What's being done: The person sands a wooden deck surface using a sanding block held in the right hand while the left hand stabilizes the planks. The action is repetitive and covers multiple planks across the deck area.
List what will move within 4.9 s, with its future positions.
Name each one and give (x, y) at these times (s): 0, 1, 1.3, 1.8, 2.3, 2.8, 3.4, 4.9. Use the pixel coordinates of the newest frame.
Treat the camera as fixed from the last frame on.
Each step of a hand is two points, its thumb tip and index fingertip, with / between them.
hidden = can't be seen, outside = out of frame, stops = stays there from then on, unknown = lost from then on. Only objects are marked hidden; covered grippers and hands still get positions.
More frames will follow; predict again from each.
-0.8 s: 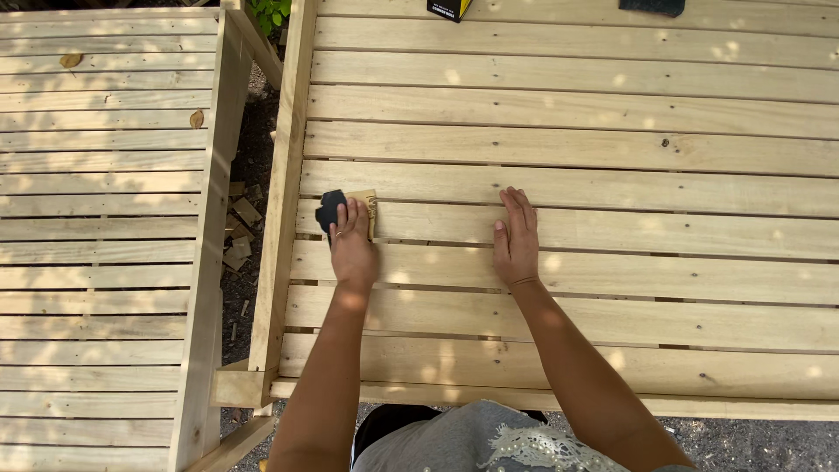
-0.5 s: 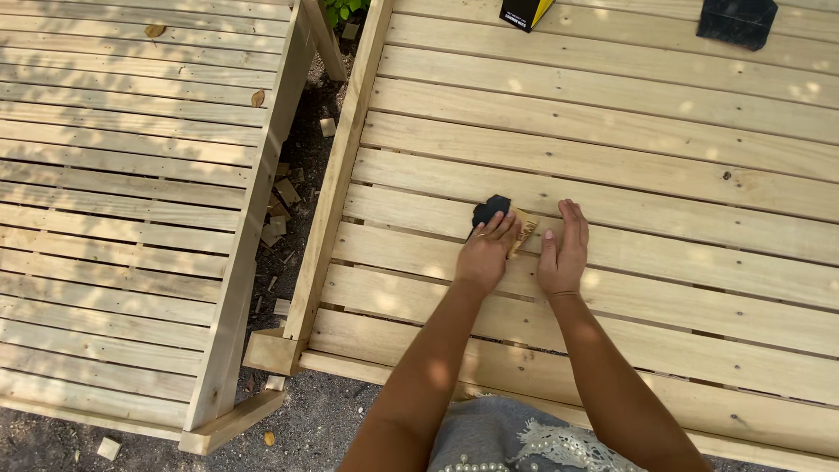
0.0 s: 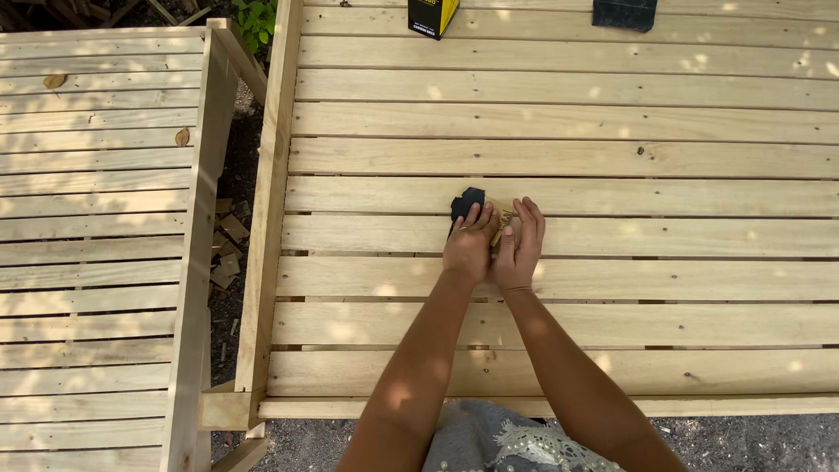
folded black and tan sandpaper: (477, 214) (309, 164) (430, 183) (402, 165) (464, 192) (488, 204) (476, 138) (496, 169)
left hand: (486, 232)/(499, 200) (336, 178)/(314, 154) (448, 212)/(443, 168) (418, 182)/(389, 152) (448, 218)/(465, 188) (475, 212)/(490, 192) (491, 171)/(479, 128) (498, 202)/(502, 161)
right hand: (511, 219)/(517, 189) (497, 202)/(508, 173) (494, 207)/(507, 177) (507, 207)/(528, 181) (508, 203)/(530, 175) (523, 200)/(535, 174) (517, 208)/(531, 182) (524, 214)/(544, 177)

